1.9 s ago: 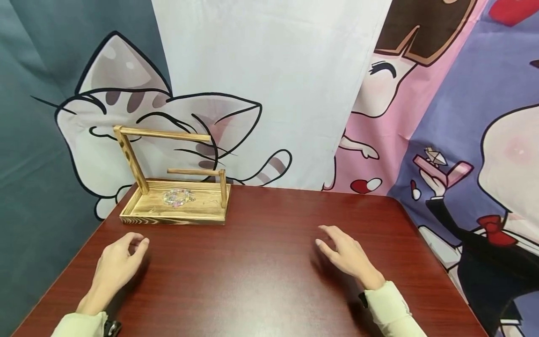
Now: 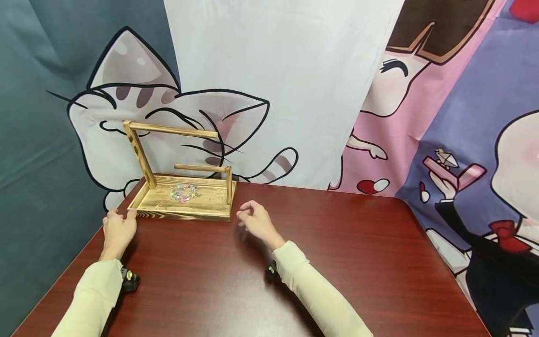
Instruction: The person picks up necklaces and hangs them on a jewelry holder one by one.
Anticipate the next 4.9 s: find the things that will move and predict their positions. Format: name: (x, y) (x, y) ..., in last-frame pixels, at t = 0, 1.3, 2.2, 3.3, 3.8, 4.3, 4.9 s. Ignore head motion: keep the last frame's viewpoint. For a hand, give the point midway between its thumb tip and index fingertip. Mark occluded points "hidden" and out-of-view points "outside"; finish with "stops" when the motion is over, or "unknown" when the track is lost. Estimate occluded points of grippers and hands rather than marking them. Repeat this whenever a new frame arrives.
wooden jewelry holder with tray: (183, 188) (182, 188) (204, 196) (252, 209) (272, 216) (279, 222) (279, 222)
left hand: (119, 211) (128, 210) (152, 218) (200, 234) (218, 242) (223, 247) (220, 247)
right hand: (237, 213) (229, 215) (252, 220) (302, 243) (323, 252) (332, 254) (330, 251)

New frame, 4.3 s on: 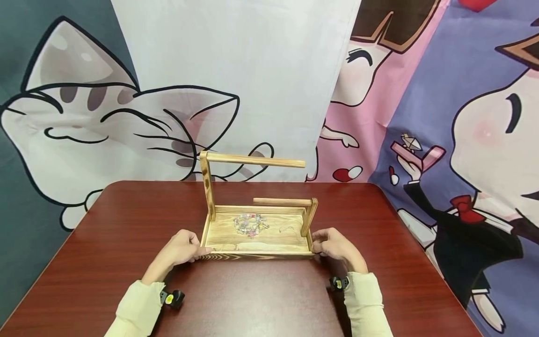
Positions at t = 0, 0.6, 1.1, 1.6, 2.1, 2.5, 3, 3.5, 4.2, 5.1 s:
left hand: (202, 252) (199, 253) (199, 251) (204, 241) (214, 245) (218, 246) (220, 248) (218, 245) (225, 235) (210, 243)

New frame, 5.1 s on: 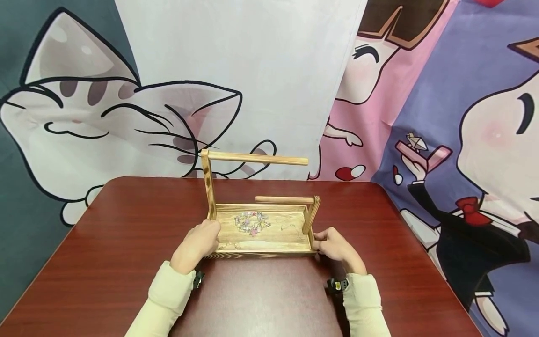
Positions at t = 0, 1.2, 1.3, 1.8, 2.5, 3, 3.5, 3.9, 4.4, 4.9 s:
thin chain necklace with small pendant: hidden (228, 238) (227, 236) (227, 231) (231, 219) (238, 211) (234, 197) (239, 189) (241, 184) (246, 180)
left hand: (211, 241) (224, 226) (224, 223) (225, 214) (230, 200) (232, 193) (233, 178) (235, 166) (240, 159) (248, 155)

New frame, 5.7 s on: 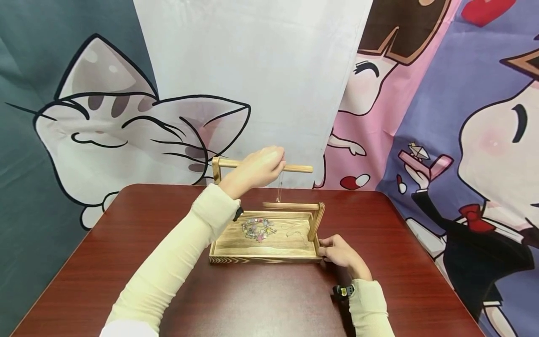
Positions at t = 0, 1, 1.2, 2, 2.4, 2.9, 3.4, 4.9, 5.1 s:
thin chain necklace with small pendant: (280, 184) (305, 190) (312, 192) (312, 184) (301, 185) (300, 183) (295, 184) (258, 177) (252, 178)
left hand: (282, 163) (314, 167) (318, 167) (312, 161) (309, 162) (302, 160) (297, 161) (254, 156) (249, 155)

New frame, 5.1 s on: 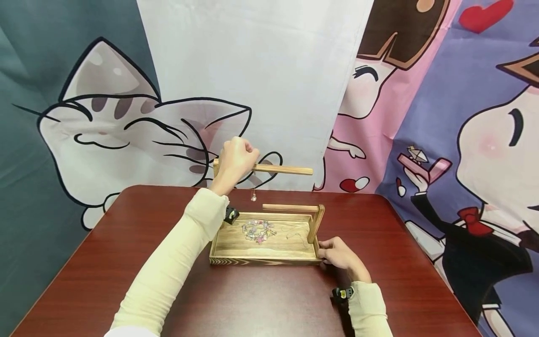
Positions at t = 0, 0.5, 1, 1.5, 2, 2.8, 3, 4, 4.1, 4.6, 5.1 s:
thin chain necklace with small pendant: (253, 179) (245, 175) (233, 173) (229, 174) (229, 179) (230, 182) (230, 185) (229, 192) stops
left hand: (251, 156) (244, 149) (232, 148) (227, 149) (226, 154) (227, 161) (227, 161) (226, 165) (228, 168) (243, 200) (245, 220)

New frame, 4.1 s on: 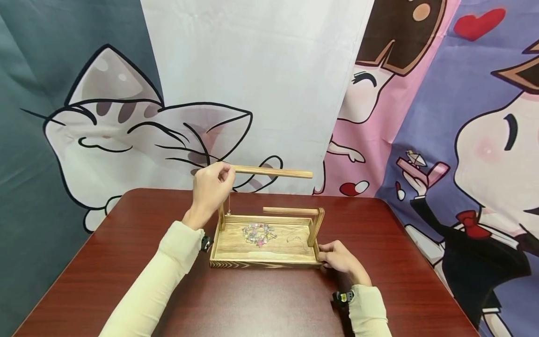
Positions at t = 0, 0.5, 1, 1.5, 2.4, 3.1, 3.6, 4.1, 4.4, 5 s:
pastel multicolored bead necklace: (260, 235) (260, 235) (260, 235) (260, 235) (260, 235) (260, 235) (261, 238) (260, 236) (261, 232) (262, 218)
left hand: (229, 171) (244, 202) (245, 223) (246, 233) (257, 231) (260, 229) (260, 232) (258, 225) (259, 217) (259, 194)

